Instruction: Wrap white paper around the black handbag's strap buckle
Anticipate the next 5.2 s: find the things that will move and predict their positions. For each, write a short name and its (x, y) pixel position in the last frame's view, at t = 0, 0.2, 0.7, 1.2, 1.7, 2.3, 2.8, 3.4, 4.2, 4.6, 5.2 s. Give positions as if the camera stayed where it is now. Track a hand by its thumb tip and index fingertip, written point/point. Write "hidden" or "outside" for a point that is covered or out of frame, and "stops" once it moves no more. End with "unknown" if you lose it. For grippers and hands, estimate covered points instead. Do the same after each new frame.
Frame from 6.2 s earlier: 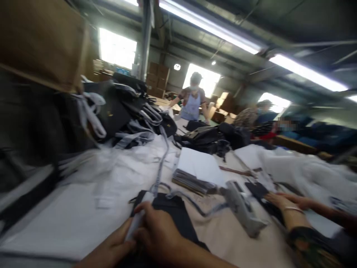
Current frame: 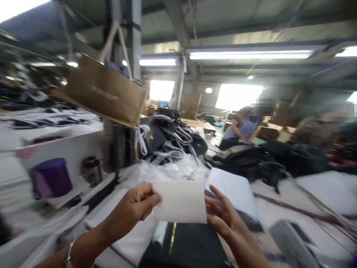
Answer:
black handbag with gold zipper: (184, 247) (184, 247) (200, 234) (201, 235) (203, 236) (208, 233) (207, 238) (200, 227) (194, 231) (196, 234) (196, 227)
white paper sheet: (180, 201) (258, 213) outside (262, 250) (248, 235) (250, 233) (245, 232) (231, 222) (226, 227) (227, 227) (235, 223)
left hand: (162, 195)/(163, 196) (207, 205)/(206, 209) outside/(238, 263) unknown
right hand: (215, 217)/(212, 191) (265, 216)/(263, 216) outside (282, 253)/(275, 254) (257, 226)/(251, 209) (251, 217)/(254, 225) (236, 212)/(238, 216) (235, 203)/(231, 205) (232, 203)/(230, 204) (231, 203)/(231, 202) (239, 212)/(236, 212)

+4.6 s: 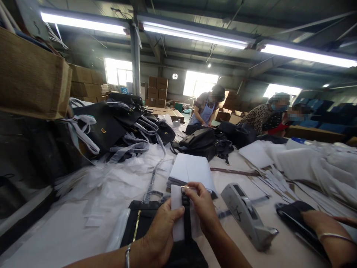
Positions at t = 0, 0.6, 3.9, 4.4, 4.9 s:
black handbag with gold zipper: (148, 234) (149, 226) (145, 226) stops
white paper sheet: (182, 212) (189, 206) (186, 200) (185, 203) (187, 205)
left hand: (186, 208)/(186, 194) (191, 212)/(189, 197) (186, 200)/(189, 199) (190, 200)/(191, 198) (190, 209)/(195, 195)
right hand: (187, 187)/(188, 185) (191, 195)/(191, 194) unknown

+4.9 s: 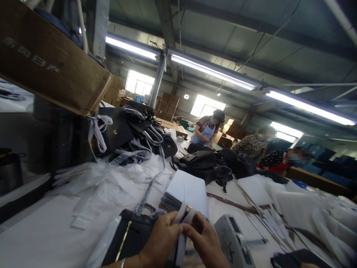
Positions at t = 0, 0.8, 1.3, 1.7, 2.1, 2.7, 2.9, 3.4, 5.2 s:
black handbag with gold zipper: (137, 240) (135, 247) (137, 252) (137, 251) (138, 250) (144, 242) (146, 239) (146, 236) hidden
white paper sheet: (183, 225) (187, 226) (191, 239) (192, 237) (196, 239) (193, 241) (192, 242) (192, 228) hidden
left hand: (187, 229)/(193, 216) (184, 237)/(190, 208) (191, 246)/(195, 227) (185, 249)/(186, 244) (178, 263)/(191, 254) (188, 251)/(189, 244) (195, 223)/(194, 229) (198, 226)/(194, 239) unknown
right hand: (183, 224)/(183, 216) (194, 222)/(191, 219) (199, 226)/(198, 222) (200, 224)/(202, 224) (204, 233)/(206, 232) (203, 232)/(199, 226) (201, 229)/(198, 222) (198, 227)/(193, 221) (261, 262)/outside

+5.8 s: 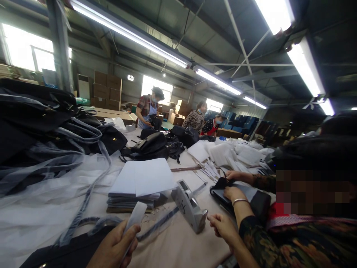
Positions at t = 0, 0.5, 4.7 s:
black handbag with gold zipper: (73, 252) outside hidden
piece of clear tape: (207, 217) (148, 215) hidden
right hand: (206, 214)/(207, 222) (160, 218)/(156, 217) (203, 225)/(206, 233)

